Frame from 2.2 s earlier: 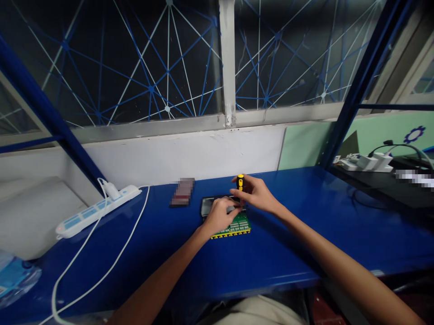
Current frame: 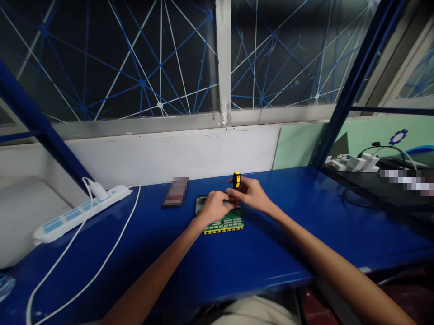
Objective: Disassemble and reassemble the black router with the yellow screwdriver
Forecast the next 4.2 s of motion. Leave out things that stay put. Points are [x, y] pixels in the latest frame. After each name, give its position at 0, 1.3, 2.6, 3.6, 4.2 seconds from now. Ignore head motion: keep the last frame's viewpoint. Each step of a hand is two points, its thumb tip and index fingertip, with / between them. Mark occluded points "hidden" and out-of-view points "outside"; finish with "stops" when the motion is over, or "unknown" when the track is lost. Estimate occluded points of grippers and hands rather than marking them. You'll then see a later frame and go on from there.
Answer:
right hand: [229, 190]/[228, 185] [228, 191]/[229, 182] [228, 190]/[228, 182] [228, 190]/[229, 184] [232, 183]/[233, 177]

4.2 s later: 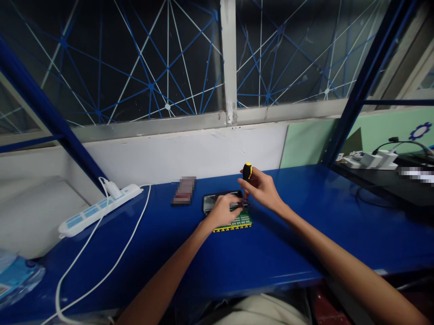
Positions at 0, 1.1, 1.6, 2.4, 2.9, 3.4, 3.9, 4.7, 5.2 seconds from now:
yellow and black screwdriver: [247, 173] [271, 157] [258, 166] [231, 188] [231, 189] stops
left hand: [241, 209]/[247, 206] [258, 201]/[261, 197] [236, 196]/[240, 195] [232, 216]/[235, 215] [231, 216]/[234, 217] [233, 217]/[236, 218] [235, 216]/[235, 219] [237, 217]/[236, 220] [234, 216]/[239, 215]
right hand: [240, 181]/[241, 175] [264, 162]/[265, 158] [248, 173]/[254, 174] [224, 199]/[236, 198] [225, 201]/[234, 200] [226, 205]/[230, 202] [227, 202]/[231, 195] stops

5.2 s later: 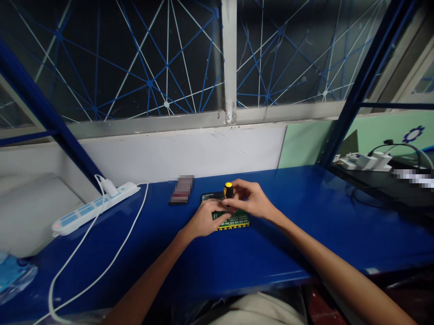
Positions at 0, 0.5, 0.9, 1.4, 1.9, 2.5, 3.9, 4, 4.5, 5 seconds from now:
right hand: [225, 204]/[228, 194] [224, 203]/[229, 199] [225, 205]/[230, 201] [225, 205]/[228, 206] [225, 208]/[226, 204] [223, 205]/[224, 197] [222, 206]/[225, 203] [223, 205]/[225, 203] [223, 206]/[224, 200] [223, 203]/[223, 197]

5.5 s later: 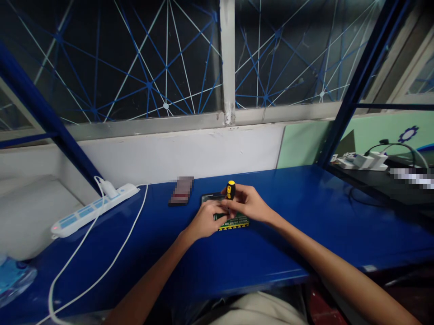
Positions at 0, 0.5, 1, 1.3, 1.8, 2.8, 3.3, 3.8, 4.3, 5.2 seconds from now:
yellow and black screwdriver: [231, 190] [230, 191] [232, 190] [229, 191] [231, 191] [241, 180] [276, 156] [275, 157] [224, 171] [213, 183]
left hand: [230, 215]/[234, 219] [229, 216]/[233, 219] [229, 215]/[234, 219] [230, 216]/[233, 219] [228, 216]/[234, 219] [231, 214]/[232, 215] [250, 206]/[245, 208] [254, 200]/[251, 201] [217, 201]/[220, 202] [213, 206]/[216, 208]
right hand: [224, 204]/[223, 197] [223, 204]/[223, 198] [224, 204]/[223, 198] [223, 205]/[223, 201] [224, 205]/[223, 200] [232, 190]/[233, 189] [263, 161]/[263, 162] [264, 162]/[265, 163] [217, 182]/[225, 187] [207, 192]/[215, 197]

